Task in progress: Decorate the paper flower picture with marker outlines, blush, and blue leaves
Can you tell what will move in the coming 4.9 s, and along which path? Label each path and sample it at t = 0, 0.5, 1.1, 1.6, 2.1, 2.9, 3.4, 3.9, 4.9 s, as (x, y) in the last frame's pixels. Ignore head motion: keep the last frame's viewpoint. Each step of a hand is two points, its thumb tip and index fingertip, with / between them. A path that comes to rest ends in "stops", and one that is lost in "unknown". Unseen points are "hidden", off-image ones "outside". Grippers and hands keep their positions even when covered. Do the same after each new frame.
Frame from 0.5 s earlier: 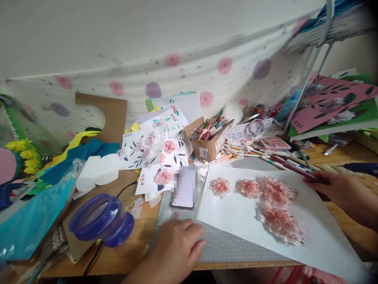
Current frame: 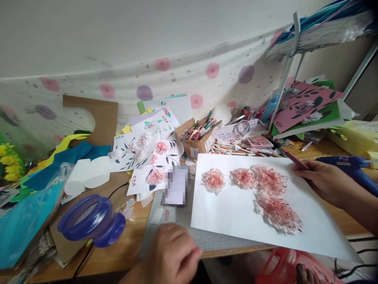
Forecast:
dark red marker: (265, 164) (249, 160) (246, 174) (244, 190) (241, 193) (242, 193) (242, 191) (243, 193) (240, 191)
white sheet with four pink paper flowers: (232, 197) (219, 191) (209, 192) (212, 188) stops
left hand: (195, 247)/(191, 260) (248, 271)/(241, 270) (227, 239)/(229, 242) (231, 238)/(225, 246) (230, 236)/(227, 243) (228, 246)/(220, 246) (218, 239)/(218, 247) (220, 245)/(218, 248) unknown

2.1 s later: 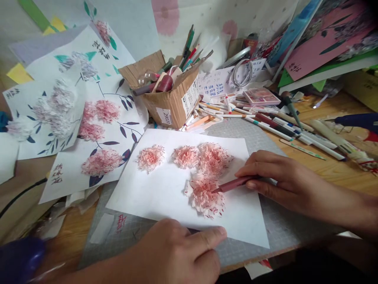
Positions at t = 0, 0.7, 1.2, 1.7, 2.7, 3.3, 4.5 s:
dark red marker: (236, 183) (237, 183) (238, 180) (238, 182) (235, 181) (225, 179) (227, 172)
left hand: (218, 268)/(212, 270) (214, 274)/(201, 268) (198, 257)/(197, 266) (201, 269)/(198, 265) unknown
right hand: (247, 184)/(229, 181) (248, 181)/(235, 179) (248, 182)/(233, 180) (251, 179)/(240, 178) (247, 179)/(235, 178) (238, 177)/(221, 174) (240, 172)/(226, 169)

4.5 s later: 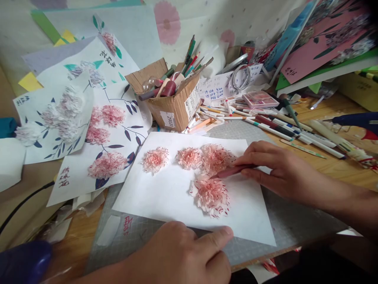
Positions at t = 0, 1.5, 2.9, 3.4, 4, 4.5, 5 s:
dark red marker: (232, 171) (252, 190) (242, 197) (241, 214) (238, 211) (231, 210) (231, 209)
left hand: (210, 266)/(208, 269) outside/(226, 272) outside/(227, 278) outside/(227, 277) outside/(224, 280) outside/(225, 279) outside/(226, 277)
right hand: (244, 171)/(230, 169) (269, 191)/(254, 188) (259, 202)/(244, 195) (258, 216)/(241, 208) (255, 215)/(236, 203) (249, 212)/(229, 201) (249, 213)/(228, 203)

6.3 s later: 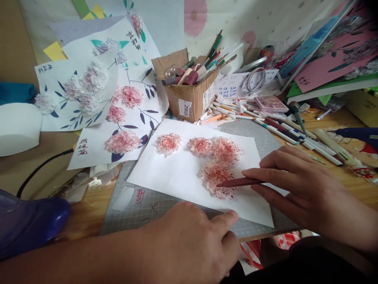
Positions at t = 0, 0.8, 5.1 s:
dark red marker: (240, 182) (231, 179) (276, 173)
right hand: (257, 187)/(241, 174) (246, 181)/(233, 172) (273, 172)/(274, 178)

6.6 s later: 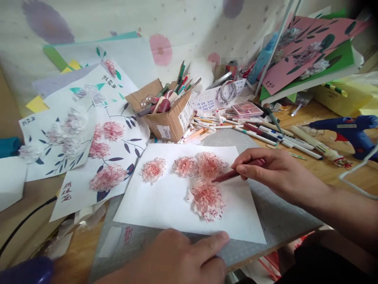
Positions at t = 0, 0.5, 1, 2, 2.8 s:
dark red marker: (232, 174) (213, 174) (210, 175) (204, 181) (206, 180)
left hand: outside/(211, 276) (216, 281)/(211, 273) outside/(212, 274) (219, 278)/(224, 253) outside/(215, 273)
right hand: (231, 170)/(233, 175) (215, 172)/(217, 177) (210, 173)/(213, 177) (205, 178)/(206, 182) (207, 178)/(207, 181)

